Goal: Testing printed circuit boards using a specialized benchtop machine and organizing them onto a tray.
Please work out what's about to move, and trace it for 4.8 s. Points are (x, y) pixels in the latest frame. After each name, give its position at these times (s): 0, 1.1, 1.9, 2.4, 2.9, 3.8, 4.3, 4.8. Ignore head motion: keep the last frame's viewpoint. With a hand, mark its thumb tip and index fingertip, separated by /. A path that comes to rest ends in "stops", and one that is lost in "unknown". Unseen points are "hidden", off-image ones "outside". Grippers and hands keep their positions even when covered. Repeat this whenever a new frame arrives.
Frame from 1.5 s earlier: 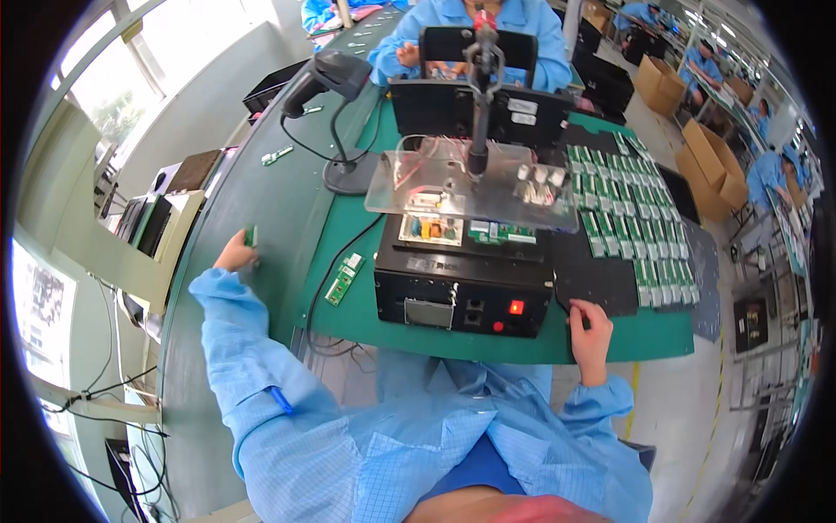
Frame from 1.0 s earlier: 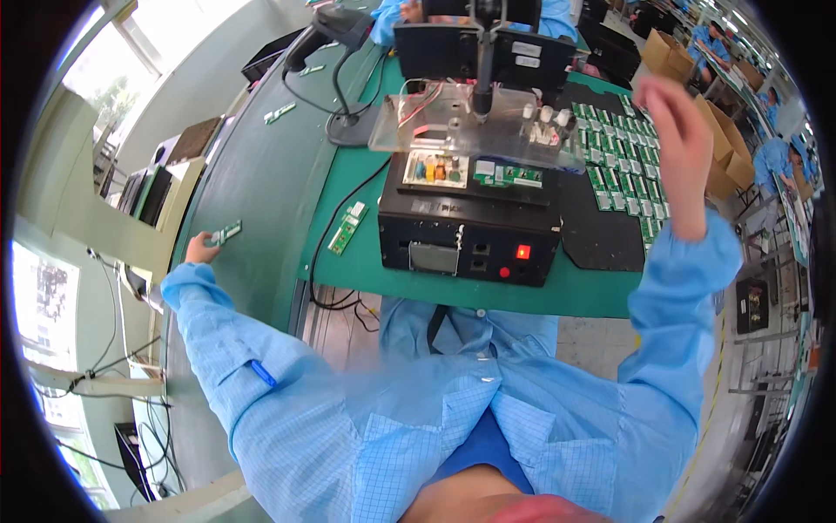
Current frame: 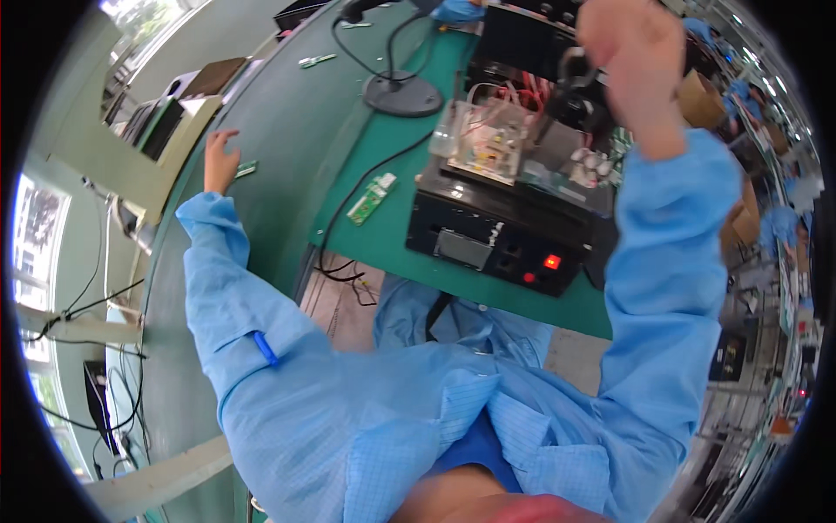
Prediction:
red-handled press lever: (614, 29) (604, 85) stops
left hand: (238, 146)/(241, 128) (558, 159)/(576, 156) (558, 158)/(581, 161) (555, 154)/(575, 160) (556, 162)/(568, 162) (565, 159)/(581, 163) (573, 157)/(573, 158) (571, 163)/(567, 163)
right hand: (603, 4)/(617, 51) (587, 168)/(593, 157) (594, 170)/(595, 165) (593, 170)/(597, 166) (595, 170)/(598, 166) (593, 172)/(595, 159) (604, 168)/(610, 166) (586, 171)/(596, 170)

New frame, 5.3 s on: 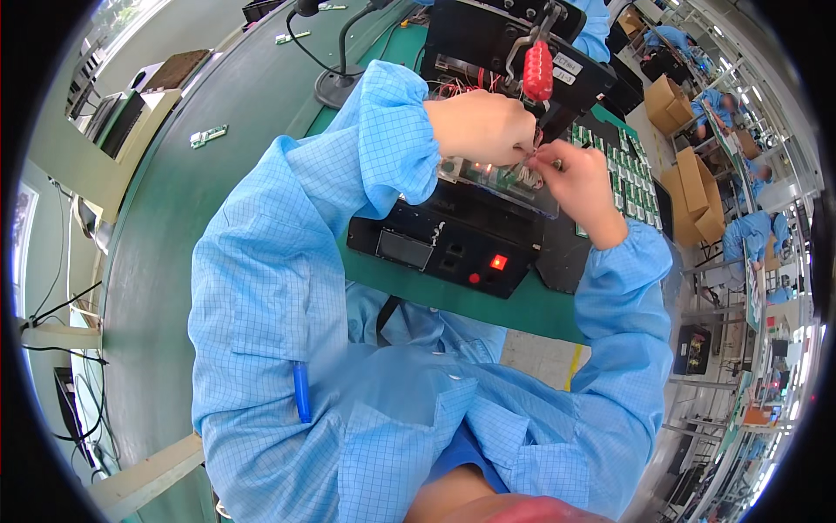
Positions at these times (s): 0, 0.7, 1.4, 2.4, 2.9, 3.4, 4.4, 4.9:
green circuit board: (502, 178) (502, 178) (502, 178) (502, 178) (502, 178) (502, 178) (502, 178) (518, 186)
red-handled press lever: (537, 71) (537, 71) (537, 71) (537, 71) (537, 71) (537, 71) outside hidden
left hand: (515, 155)/(509, 155) (512, 156)/(514, 156) (527, 200)/(530, 167) (536, 215)/(536, 195) (538, 216)/(538, 200) (536, 217)/(537, 198) (534, 228)/(517, 223) (497, 186)/(493, 174)
right hand: (532, 162)/(540, 160) (531, 162)/(541, 162) (544, 136)/(545, 130) (527, 153)/(529, 150) (527, 154)/(530, 152) (527, 152)/(532, 152) outside (639, 54)/(651, 76)

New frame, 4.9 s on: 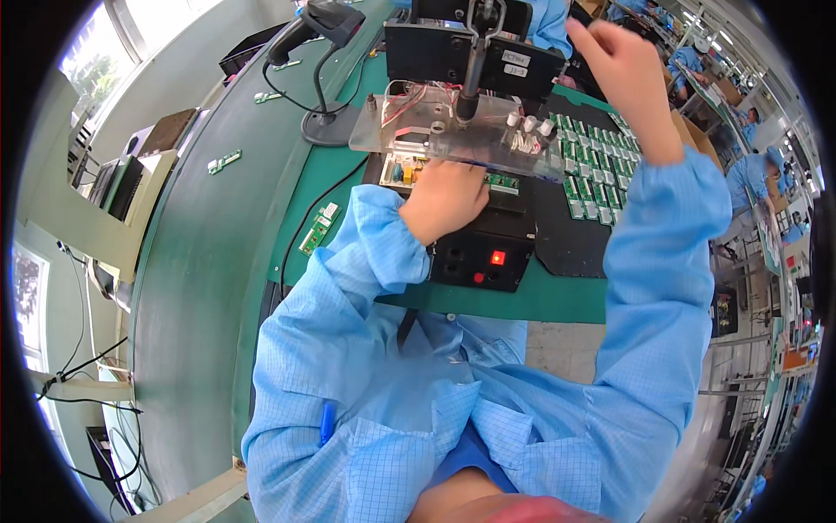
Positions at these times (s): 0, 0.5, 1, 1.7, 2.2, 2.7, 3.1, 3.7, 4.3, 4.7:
green circuit board: (498, 183) (497, 194) (252, 175) (369, 56) (316, 97) (372, 44) (279, 115) (189, 249) stops
green circuit board: (573, 197) (573, 197) (569, 195) (555, 249) (464, 180) (462, 179) (480, 180) stops
red-handled press lever: hidden hidden hidden hidden hidden hidden hidden (473, 0) (474, 72) (474, 72)
left hand: (479, 188)/(473, 178) (474, 199)/(477, 183) (251, 172)/(244, 162) (346, 53)/(353, 51) (296, 92)/(299, 91) (349, 43)/(354, 41) (281, 125)/(283, 113) (176, 233)/(172, 223) (464, 150)/(473, 141) (471, 159)/(495, 153)
right hand: (572, 29)/(591, 46) (620, 169)/(621, 187) (587, 216)/(573, 196) (555, 257)/(561, 239) (465, 183)/(467, 172) (461, 187)/(463, 173) (497, 208)/(486, 187) outside (512, 142)/(514, 129) (506, 159)/(513, 155)

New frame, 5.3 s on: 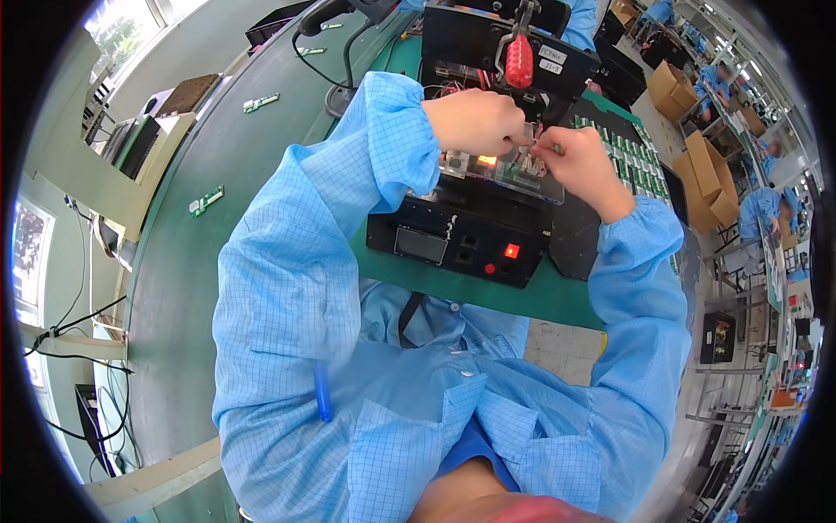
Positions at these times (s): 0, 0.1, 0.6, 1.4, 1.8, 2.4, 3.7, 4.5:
right hand: (536, 151)/(540, 150) (536, 154)/(541, 152) (536, 157)/(539, 153) (535, 156)/(538, 153) (535, 153)/(539, 151) (556, 155)/(559, 149) (537, 156)/(541, 155) (537, 156)/(542, 154)

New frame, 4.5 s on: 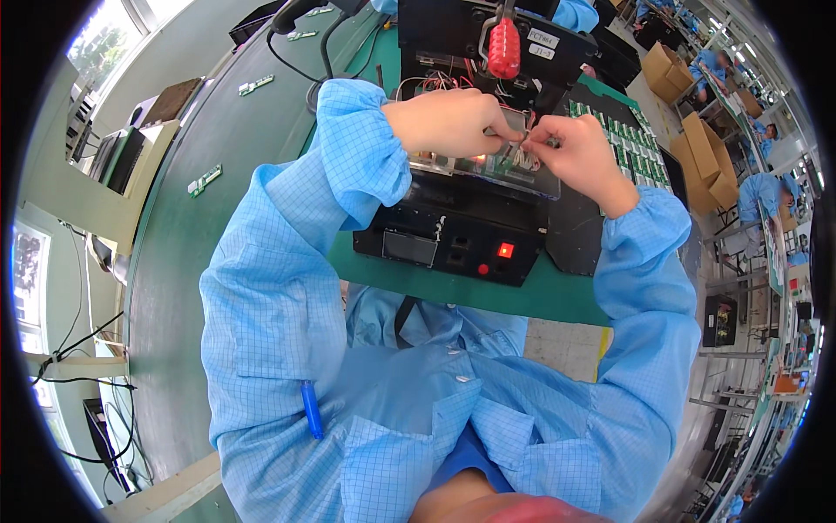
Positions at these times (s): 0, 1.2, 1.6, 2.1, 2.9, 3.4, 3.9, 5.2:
green circuit board: (502, 166) (502, 166) (502, 166) (502, 166) (502, 166) (502, 166) (502, 166) (324, 197)
left hand: (495, 143)/(513, 143) (547, 204)/(525, 184) (548, 219)/(532, 174) (548, 222)/(531, 165) (546, 220)/(533, 168) (545, 218)/(534, 176) (503, 239)/(508, 226) (346, 194)/(335, 182)
right hand: (530, 146)/(534, 144) (521, 137)/(521, 136) (526, 138)/(522, 138) (523, 138)/(521, 137) (523, 138)/(520, 138) (525, 143)/(523, 143) (469, 29)/outside (568, 200)/(556, 180)

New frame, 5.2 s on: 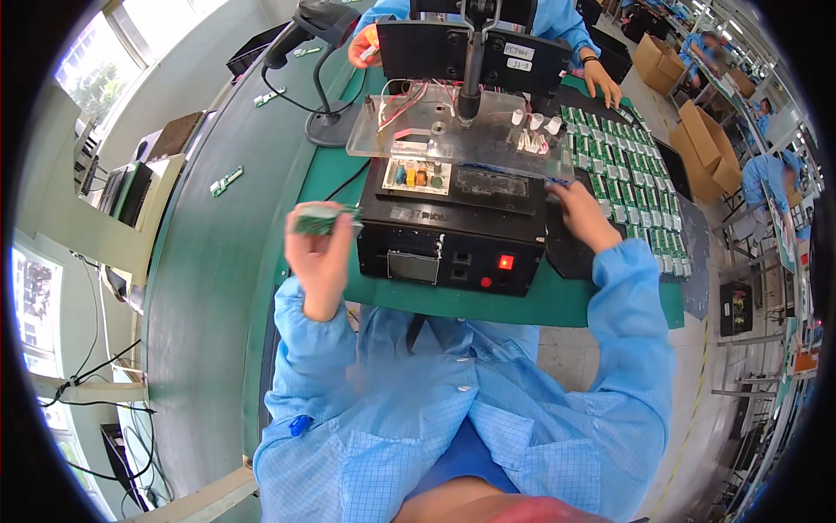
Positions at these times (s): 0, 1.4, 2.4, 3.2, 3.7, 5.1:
green circuit board: (324, 222) (351, 71) (243, 155) (197, 250) stops
green circuit board: (560, 187) (468, 183) (482, 180) stops
red-handled press lever: hidden hidden hidden hidden (470, 68) (486, 65)
left hand: (346, 217)/(334, 207) (341, 67)/(350, 65) (242, 162)/(248, 155) (189, 212)/(188, 197) (444, 155)/(455, 142) (479, 154)/(506, 148)
right hand: (567, 204)/(552, 184) (469, 176)/(473, 169) (491, 240)/(486, 224) outside (458, 107)/(449, 82) (524, 156)/(527, 157)

